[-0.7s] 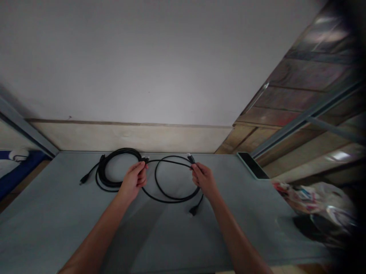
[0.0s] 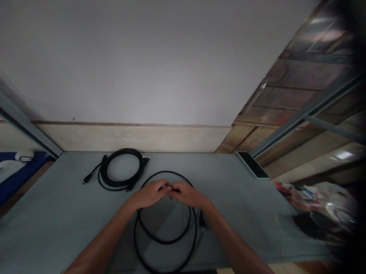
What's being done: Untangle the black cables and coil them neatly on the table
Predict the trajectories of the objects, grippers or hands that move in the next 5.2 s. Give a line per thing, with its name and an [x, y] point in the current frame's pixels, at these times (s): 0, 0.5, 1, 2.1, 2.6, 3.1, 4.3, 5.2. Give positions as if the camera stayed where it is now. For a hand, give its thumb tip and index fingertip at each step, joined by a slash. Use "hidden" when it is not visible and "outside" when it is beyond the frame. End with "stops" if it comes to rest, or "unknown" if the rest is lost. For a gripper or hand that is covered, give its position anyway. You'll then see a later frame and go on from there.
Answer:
thin black HDMI cable: [166, 218] [170, 191] [168, 214] [170, 186] [170, 201] [166, 202] [162, 176] [166, 164]
left hand: [171, 187]/[170, 192] [144, 163]/[143, 169] [164, 183]/[166, 193] [150, 162]/[154, 169] [159, 169]/[162, 173] [155, 166]/[154, 173] [138, 159]/[139, 163] [147, 163]/[150, 171]
right hand: [167, 191]/[170, 198] [189, 176]/[185, 176] [181, 187]/[176, 188] [188, 172]/[182, 167] [185, 178]/[178, 173] [180, 178]/[174, 176] [188, 183]/[195, 196] [182, 166]/[182, 168]

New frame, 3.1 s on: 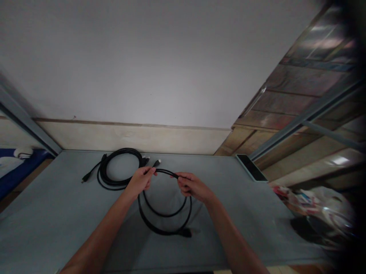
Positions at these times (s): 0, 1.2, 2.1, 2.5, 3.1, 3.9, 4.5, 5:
thin black HDMI cable: [165, 202] [162, 176] [166, 164] [166, 162] [166, 216] [162, 185] [126, 168] [122, 166]
left hand: [155, 166]/[154, 173] [138, 159]/[139, 163] [147, 163]/[150, 171] [155, 167]/[155, 172] [163, 178]/[162, 171] [149, 165]/[149, 169] [115, 153]/[117, 152] [111, 154]/[113, 153]
right hand: [179, 178]/[174, 177] [188, 183]/[195, 196] [182, 167]/[182, 169] [183, 158]/[182, 160] [165, 182]/[165, 186] [173, 171]/[171, 166] [150, 162]/[145, 151] [140, 161]/[139, 152]

